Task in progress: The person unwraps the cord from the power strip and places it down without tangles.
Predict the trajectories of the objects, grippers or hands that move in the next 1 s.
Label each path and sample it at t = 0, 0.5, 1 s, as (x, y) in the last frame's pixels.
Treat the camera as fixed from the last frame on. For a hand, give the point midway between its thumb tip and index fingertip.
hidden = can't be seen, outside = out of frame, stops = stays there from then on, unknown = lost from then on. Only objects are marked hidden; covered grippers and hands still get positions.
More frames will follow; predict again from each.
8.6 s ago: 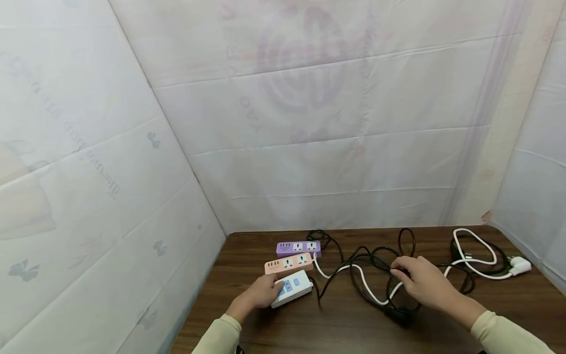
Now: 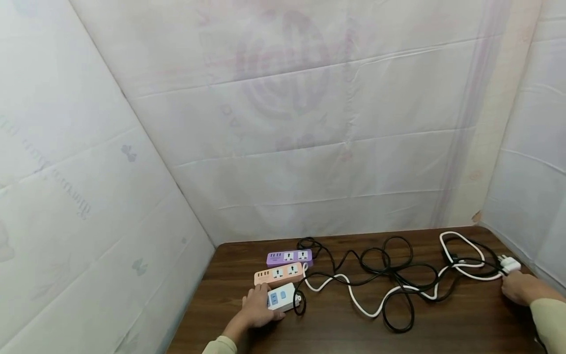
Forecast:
left hand: (271, 306) (272, 304) (274, 294)

